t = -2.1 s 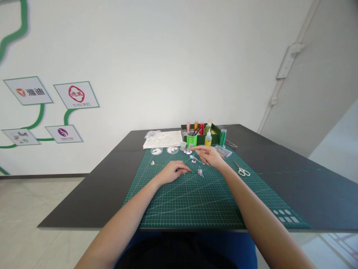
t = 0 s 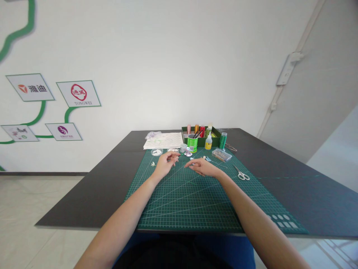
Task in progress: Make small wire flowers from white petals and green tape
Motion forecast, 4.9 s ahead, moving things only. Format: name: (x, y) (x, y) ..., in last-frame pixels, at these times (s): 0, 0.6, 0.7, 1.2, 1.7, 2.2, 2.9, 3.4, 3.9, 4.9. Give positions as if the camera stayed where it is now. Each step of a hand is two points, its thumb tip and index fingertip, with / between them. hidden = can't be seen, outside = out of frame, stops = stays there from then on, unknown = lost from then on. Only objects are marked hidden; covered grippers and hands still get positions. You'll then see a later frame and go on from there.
wire flower with white petals and green stem: (183, 149) (184, 150) (184, 150) (184, 151) (185, 152) (188, 156) (195, 170) (198, 174) (199, 176) (200, 169)
left hand: (179, 158)/(180, 156) (177, 157)/(178, 154) (176, 157)/(178, 154) (176, 158)/(178, 155) (176, 159)/(178, 156) (178, 162)/(180, 160) (183, 171)/(188, 172) (186, 174)/(190, 175) (187, 177)/(192, 177) (189, 171)/(187, 167)
right hand: (189, 168)/(186, 169) (189, 170)/(185, 171) (190, 170)/(186, 172) (193, 172)/(188, 176) (196, 177)/(191, 181) (197, 174)/(189, 176) (197, 164)/(188, 163) (197, 161)/(188, 159) (195, 159)/(188, 156) (193, 160)/(188, 158)

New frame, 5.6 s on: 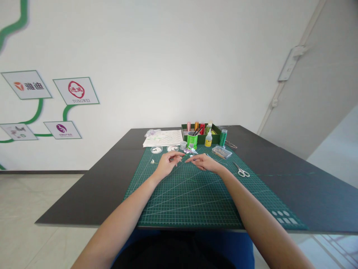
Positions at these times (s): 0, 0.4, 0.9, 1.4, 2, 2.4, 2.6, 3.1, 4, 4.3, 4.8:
wire flower with white petals and green stem: (190, 152) (187, 147) (185, 146) (186, 146) (187, 148) (186, 147) (185, 147) stops
left hand: (182, 158)/(185, 156) (180, 156)/(182, 153) stops
right hand: (191, 162)/(186, 163) (191, 164)/(184, 161) (190, 164)/(184, 162) (190, 165)/(184, 162) (190, 164)/(184, 163) (190, 164)/(184, 164) (189, 165)/(183, 165) (190, 165)/(184, 165) (200, 152)/(200, 147) (186, 157)/(184, 149) (181, 161)/(178, 154)

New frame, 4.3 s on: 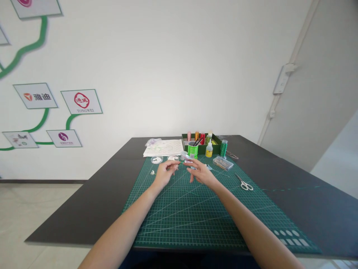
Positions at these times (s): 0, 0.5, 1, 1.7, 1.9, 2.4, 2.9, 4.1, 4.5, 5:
wire flower with white petals and green stem: (185, 157) (184, 156) (184, 156) (184, 157) (184, 157) (184, 157) (187, 164) (197, 179) (200, 183) (202, 184)
left hand: (179, 166)/(180, 164) (180, 167)/(181, 164) (179, 167)/(180, 164) (179, 167)/(180, 163) (179, 167)/(180, 164) (177, 166)/(178, 163) (176, 169)/(179, 168) (185, 179)/(189, 179) (188, 183)/(189, 184) (190, 184)/(191, 185)
right hand: (187, 169)/(185, 160) (182, 173)/(178, 165) (184, 170)/(178, 169) (186, 170)/(180, 167) (186, 170)/(180, 167) (186, 171)/(179, 171) (187, 176)/(179, 178) (195, 172)/(187, 172) (197, 167)/(189, 166) (197, 162)/(190, 161)

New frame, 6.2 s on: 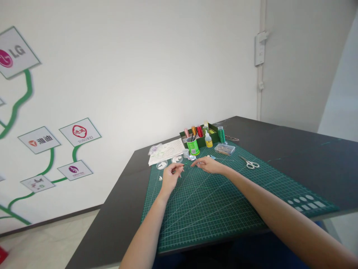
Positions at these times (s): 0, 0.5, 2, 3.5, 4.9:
right hand: (197, 166)/(192, 168) (197, 168)/(194, 172) (191, 167)/(186, 161) (191, 167)/(186, 167) (193, 167)/(187, 167)

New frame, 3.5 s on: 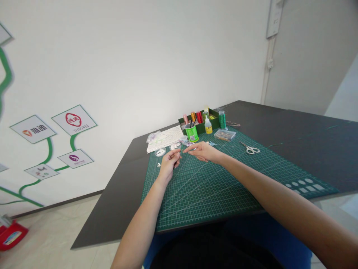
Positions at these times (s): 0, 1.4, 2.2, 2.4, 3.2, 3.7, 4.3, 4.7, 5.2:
left hand: (182, 154)/(181, 150) (182, 154)/(180, 153) (180, 151)/(183, 153) (181, 152)/(183, 154) (182, 153)/(181, 154) (181, 152)/(181, 154) (175, 148)/(177, 153) (178, 149)/(181, 149) (180, 152)/(181, 155)

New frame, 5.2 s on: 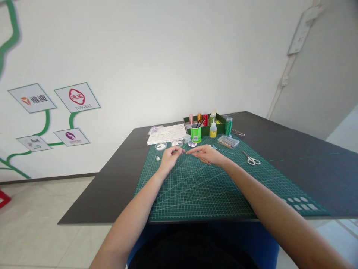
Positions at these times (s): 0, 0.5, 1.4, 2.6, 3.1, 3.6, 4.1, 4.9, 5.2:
wire flower with white petals and green stem: (191, 145) (193, 148) (193, 152) (205, 165) (205, 160) (202, 154) (196, 147) (191, 142) (191, 141)
left hand: (183, 149)/(184, 152) (182, 151)/(184, 153) (182, 155)/(185, 159) (194, 165)/(196, 168) (194, 162)/(195, 164) (191, 157)/(193, 160) (186, 152)/(188, 154) (181, 149)/(184, 151) (181, 150)/(183, 150)
right hand: (192, 154)/(186, 154) (190, 157)/(184, 157) (189, 160)/(185, 161) (198, 144)/(193, 144) (197, 147)/(193, 146) (196, 152)/(193, 152) (195, 155)/(192, 156) (194, 159)/(191, 161) (194, 159)/(191, 161)

